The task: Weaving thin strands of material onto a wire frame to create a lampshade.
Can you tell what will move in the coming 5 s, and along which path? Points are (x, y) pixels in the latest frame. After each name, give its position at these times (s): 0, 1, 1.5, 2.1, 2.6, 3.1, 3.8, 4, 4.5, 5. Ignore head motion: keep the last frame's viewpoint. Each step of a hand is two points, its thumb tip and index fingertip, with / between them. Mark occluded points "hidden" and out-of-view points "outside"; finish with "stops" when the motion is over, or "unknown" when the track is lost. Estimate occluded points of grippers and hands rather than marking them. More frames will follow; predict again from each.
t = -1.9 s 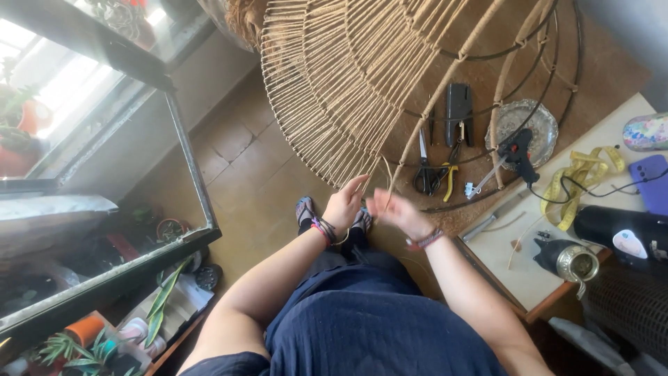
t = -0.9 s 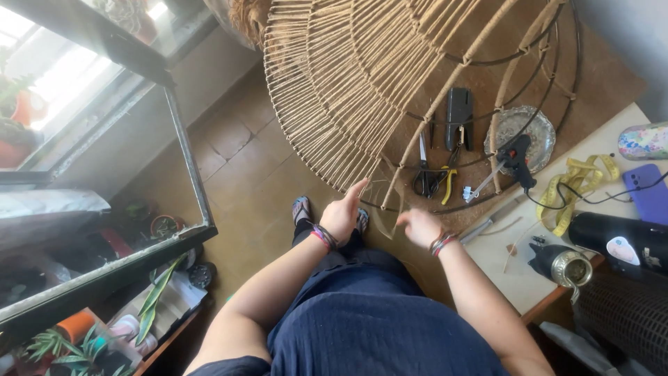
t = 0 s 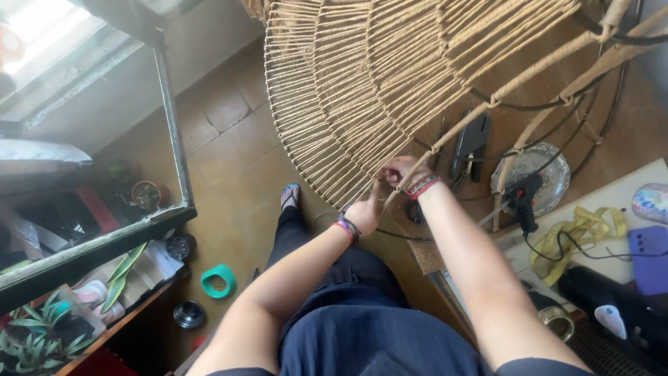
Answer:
long tan weaving cord: (380, 186) (407, 170) (402, 215) (365, 225) (355, 234) (351, 227) (353, 220) (352, 220) (337, 234) (359, 202)
left hand: (378, 211)/(377, 185) (405, 180)/(403, 180) (359, 187)/(355, 201) (374, 207)/(370, 206) (371, 198)/(365, 212) (369, 209)/(358, 213) (368, 204)/(361, 213) (365, 208)/(363, 205) (363, 201)/(359, 207) (364, 194)/(356, 206)
right hand: (381, 163)/(385, 168) (452, 150)/(442, 146) (474, 203)/(453, 189) (362, 232)/(353, 234) (335, 264)/(333, 279) (354, 237)/(354, 227) (350, 246)/(346, 245) (364, 239)/(357, 235) (355, 248)/(346, 255) (380, 200)/(373, 186)

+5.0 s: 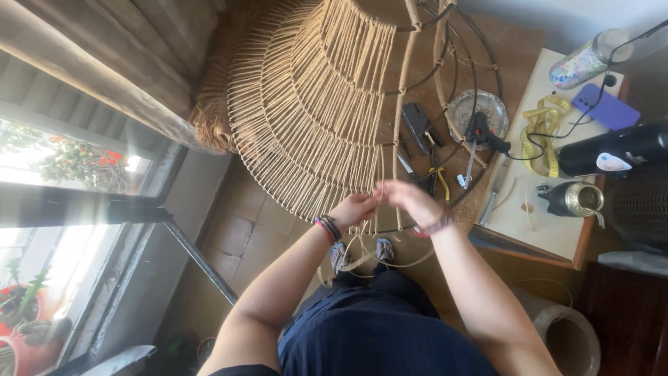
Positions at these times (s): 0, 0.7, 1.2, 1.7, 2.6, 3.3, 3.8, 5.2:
long tan weaving cord: (376, 207) (377, 215) (388, 214) (397, 201) (386, 142) (396, 130) (401, 135) (388, 199)
left hand: (374, 199)/(376, 211) (376, 200)/(374, 209) (382, 212)/(373, 211) (376, 203)/(378, 175) (398, 153)/(389, 152) (399, 71)/(395, 74) (396, 157)/(389, 157) (383, 175)/(382, 178)
right hand: (387, 194)/(376, 190) (394, 222)/(388, 225) (407, 198)/(390, 194) (418, 189)/(412, 185) (382, 104)/(383, 109) (400, 101)/(392, 76) (415, 79)/(412, 80) (398, 219)/(394, 225)

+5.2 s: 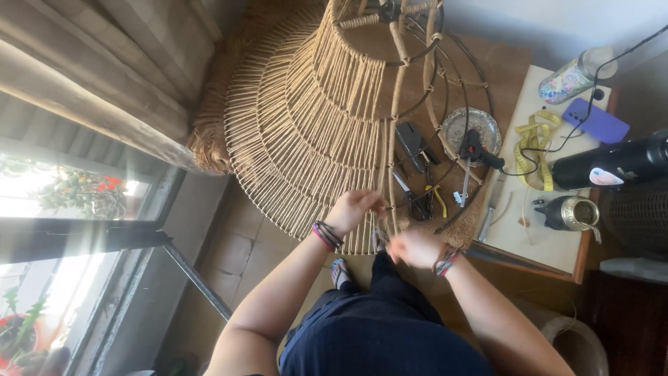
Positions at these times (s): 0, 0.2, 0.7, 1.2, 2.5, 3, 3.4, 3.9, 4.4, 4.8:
long tan weaving cord: (384, 225) (388, 222) (389, 215) (383, 225) (391, 213) (401, 232) (400, 245) (382, 130) (384, 124) (391, 144)
left hand: (378, 202)/(377, 204) (382, 221)/(369, 206) (371, 209)/(377, 199) (373, 205)/(370, 208) (373, 207)/(374, 207) (369, 218)/(361, 202) (357, 201)/(368, 168) (393, 159)/(379, 145) (399, 148)/(383, 134) (384, 59)/(377, 67)
right hand: (394, 244)/(391, 251) (404, 200)/(397, 213) (390, 172)/(391, 194) (395, 235)/(390, 236) (398, 222)/(392, 229) (424, 183)/(396, 181) (413, 228)/(407, 221) (389, 93)/(381, 96) (365, 107)/(379, 110) (374, 64)/(380, 71)

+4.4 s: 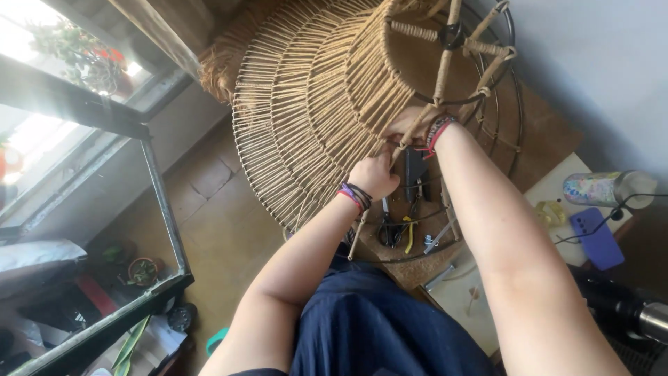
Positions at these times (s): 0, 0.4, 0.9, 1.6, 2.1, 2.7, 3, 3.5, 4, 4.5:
long tan weaving cord: (392, 148) (382, 178) (391, 156) (388, 153) (391, 142) (426, 90) (401, 170) (361, 204) (378, 199) (370, 186)
left hand: (394, 180)/(388, 156) (411, 100)/(401, 102) (434, 81)/(402, 106) (452, 66)/(435, 70) (456, 59)/(442, 60) (435, 92)/(424, 94) (373, 187)/(371, 188) (367, 170)/(381, 173) (372, 189)/(365, 197) (360, 192)/(364, 176)
right hand: (383, 122)/(395, 132) (415, 83)/(417, 94) (431, 82)/(416, 95) (387, 145)/(401, 148) (382, 143)/(397, 141) (379, 140)/(398, 133) (394, 142)/(412, 122) (354, 230)/(353, 240) (368, 239)/(368, 238) (419, 188)/(426, 148)

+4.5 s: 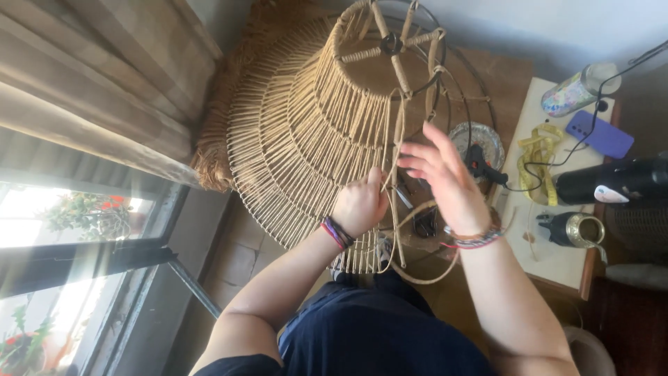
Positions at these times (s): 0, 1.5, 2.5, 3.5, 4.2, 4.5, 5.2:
long tan weaving cord: (390, 188) (399, 198) (394, 213) (394, 194) (394, 193) (395, 187) (399, 210)
left hand: (385, 197)/(381, 182) (386, 198)/(382, 202) (385, 187)/(381, 214) (383, 179)/(387, 202) (379, 181)/(378, 206) (384, 184)/(370, 196) (390, 194)/(390, 212)
right hand: (436, 162)/(421, 132) (417, 218)/(402, 209) (396, 248)/(405, 249) (394, 198)/(392, 195) (404, 197)/(405, 207) (417, 158)/(406, 168) (416, 230)/(411, 232)

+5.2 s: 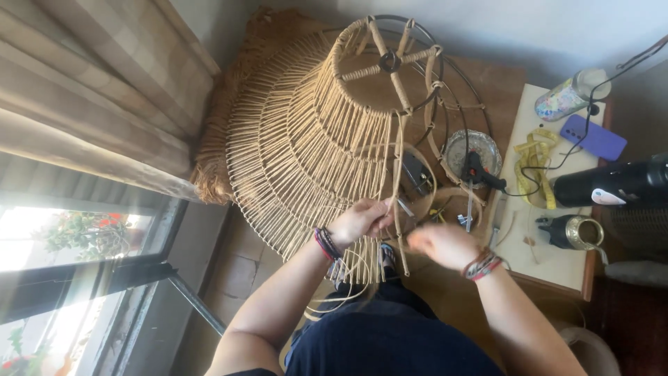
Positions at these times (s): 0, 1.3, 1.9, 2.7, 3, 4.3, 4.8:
long tan weaving cord: (401, 221) (412, 233) (398, 146) (401, 127) (428, 173) (406, 215) (403, 202)
left hand: (392, 206)/(392, 224) (384, 211)/(378, 175) (390, 172)/(393, 135) (405, 100)/(394, 107) (429, 194)/(416, 196) (403, 200)/(400, 210) (388, 205)/(386, 203)
right hand: (419, 241)/(414, 243) (429, 251)/(426, 254) (405, 131)/(398, 119) (401, 116)/(388, 78) (394, 120)/(404, 93) (412, 246)/(413, 244) (419, 213)/(402, 202)

